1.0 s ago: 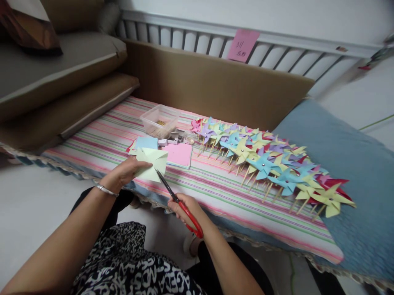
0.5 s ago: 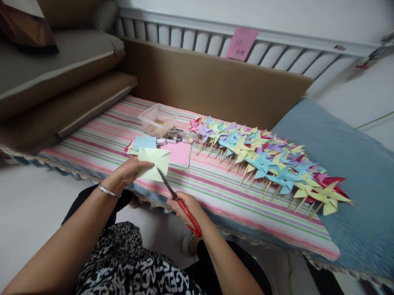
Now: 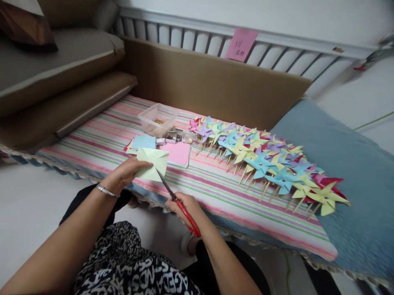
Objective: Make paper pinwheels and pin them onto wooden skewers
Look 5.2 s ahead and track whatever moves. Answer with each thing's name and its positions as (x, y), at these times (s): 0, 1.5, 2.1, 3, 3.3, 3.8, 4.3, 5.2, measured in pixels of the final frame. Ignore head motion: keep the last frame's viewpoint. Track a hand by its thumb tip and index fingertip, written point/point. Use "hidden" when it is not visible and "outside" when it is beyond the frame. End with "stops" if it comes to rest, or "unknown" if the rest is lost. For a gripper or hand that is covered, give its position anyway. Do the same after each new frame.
red-handled scissors: (178, 202) (185, 187) (176, 201) (177, 200) (177, 199) (176, 205) (191, 181) (191, 177)
light green pinwheel paper: (152, 163) (156, 168) (149, 165) (151, 165) (151, 165) (142, 163) (165, 192) (166, 174)
left hand: (154, 165)/(155, 160) (161, 168)/(159, 164) (153, 166)/(153, 159) (155, 166)/(155, 159) (155, 167)/(155, 160) (147, 164)/(146, 158) (168, 192)/(168, 188) (170, 175)/(168, 171)
right hand: (167, 204)/(169, 206) (175, 193)/(175, 182) (166, 202)/(168, 206) (167, 201)/(169, 205) (167, 201)/(169, 206) (173, 214)/(168, 207) (180, 187)/(182, 175) (180, 183)/(183, 172)

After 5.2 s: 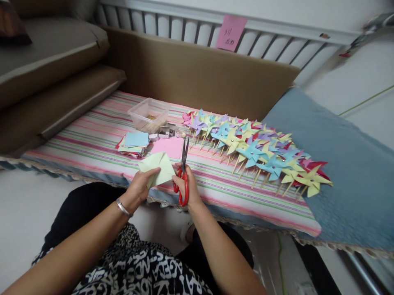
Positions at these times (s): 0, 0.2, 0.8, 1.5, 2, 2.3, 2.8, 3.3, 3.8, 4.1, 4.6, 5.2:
red-handled scissors: (183, 170) (185, 171) (184, 172) (183, 173) (172, 190) (171, 194) (170, 195) (169, 195) (169, 195) (171, 198) (196, 173) (193, 164)
light green pinwheel paper: (158, 169) (157, 168) (158, 168) (156, 167) (137, 159) (134, 162) (138, 163) (138, 163) (138, 163) (132, 161) (141, 165) (154, 154)
left hand: (163, 169)/(161, 166) (161, 168)/(160, 164) (162, 168)/(160, 163) (161, 166)/(158, 161) (142, 161)/(141, 154) (138, 164)/(139, 157) (141, 166)/(144, 157) (141, 166)/(144, 157) (142, 166)/(144, 157) (137, 163)/(137, 157) (144, 167)/(145, 162) (157, 155)/(157, 152)
right hand: (173, 176)/(176, 166) (174, 177)/(177, 166) (174, 178)/(175, 168) (173, 177)/(175, 169) (163, 195)/(161, 189) (161, 199)/(160, 197) (159, 201)/(159, 199) (159, 201)/(159, 200) (159, 200)/(160, 200) (170, 207)/(161, 201) (190, 176)/(191, 167) (192, 167)/(191, 155)

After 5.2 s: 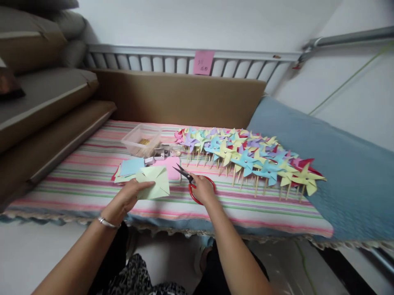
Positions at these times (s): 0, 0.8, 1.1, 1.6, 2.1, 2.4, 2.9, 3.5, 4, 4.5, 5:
red-handled scissors: (194, 183) (179, 165) stops
light green pinwheel paper: (154, 181) (168, 160) (170, 142) (159, 149) (156, 146) (156, 146) (158, 156) (157, 154) (156, 153) (161, 147) (155, 153)
left hand: (157, 182)/(157, 178) (168, 159)/(169, 159) (148, 141)/(151, 145) (155, 148)/(158, 141) (152, 145)/(156, 140) (153, 146)/(155, 140) (158, 150)/(161, 151) (156, 149)/(158, 149) (156, 149)/(157, 149) (152, 143)/(159, 146) (154, 151)/(156, 148)
right hand: (193, 187)/(190, 174) (171, 156)/(171, 157) (175, 144)/(175, 144) (173, 153)/(166, 145) (169, 146)/(173, 147) (163, 150)/(164, 152) (165, 155)/(166, 156) (165, 151)/(166, 155) (164, 150)/(165, 153) (168, 152)/(165, 152) (161, 161)/(155, 160)

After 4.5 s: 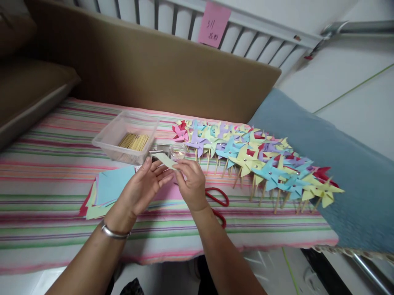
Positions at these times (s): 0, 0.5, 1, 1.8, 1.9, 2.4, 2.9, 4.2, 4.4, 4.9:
light green pinwheel paper: (165, 160) (154, 167) (152, 163) (160, 165) (160, 165) (163, 165) (165, 172) (147, 166) (149, 167) (161, 172)
left hand: (152, 156)/(164, 160) (152, 164)/(154, 158) (154, 165)/(153, 161) (162, 168)/(160, 164) (162, 169)/(160, 165) (169, 170)/(165, 164) (168, 174)/(164, 166) (149, 167)/(148, 163) (152, 170)/(152, 165) (163, 177)/(164, 174)
right hand: (178, 168)/(172, 167) (165, 180)/(155, 180) (159, 178)/(154, 177) (165, 173)/(166, 175) (165, 173)/(166, 175) (168, 173)/(167, 175) (176, 166)/(178, 159) (167, 178)/(159, 176) (163, 180)/(158, 181) (164, 177)/(164, 178)

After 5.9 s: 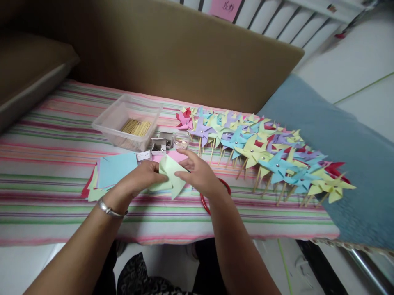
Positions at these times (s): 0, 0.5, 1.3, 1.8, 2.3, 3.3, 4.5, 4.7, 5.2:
light green pinwheel paper: (171, 175) (180, 174) (169, 158) (155, 154) (160, 157) (165, 163) (176, 176) (178, 165) (173, 160)
left hand: (170, 179)/(173, 178) (175, 172)/(175, 163) (171, 157)/(169, 157) (157, 153)/(155, 151) (164, 158)/(161, 158) (172, 163)/(168, 164) (178, 181)/(182, 175) (178, 169)/(174, 153) (178, 162)/(176, 157)
right hand: (177, 172)/(177, 150) (181, 173)/(179, 148) (176, 161)/(185, 143) (170, 165)/(161, 161) (168, 167)/(165, 167) (171, 166)/(172, 168) (180, 180)/(171, 166) (181, 171)/(176, 157) (177, 162)/(179, 150)

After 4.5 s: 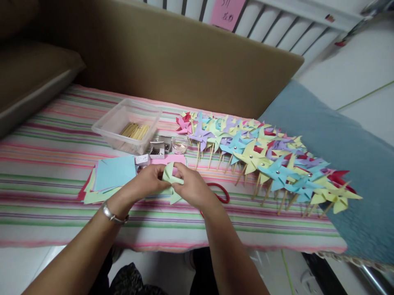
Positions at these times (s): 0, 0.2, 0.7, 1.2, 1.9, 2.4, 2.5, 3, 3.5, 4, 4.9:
light green pinwheel paper: (172, 180) (175, 169) (169, 164) (162, 164) (148, 158) (160, 165) (161, 165) (161, 166) (163, 167) (164, 164) (164, 164)
left hand: (173, 185)/(179, 179) (174, 173)/(171, 157) (174, 166)/(173, 161) (166, 164)/(163, 162) (150, 160)/(150, 157) (165, 168)/(165, 163) (165, 168)/(165, 164) (167, 169)/(167, 166) (168, 169)/(167, 167) (166, 166)/(166, 162) (170, 168)/(169, 163)
right hand: (176, 184)/(168, 170) (177, 175)/(173, 161) (173, 166)/(176, 154) (170, 166)/(175, 153) (163, 173)/(158, 174) (166, 170)/(166, 170) (167, 169)/(166, 170) (168, 167)/(168, 169) (168, 168)/(169, 169) (172, 162)/(172, 161) (166, 169)/(167, 166)

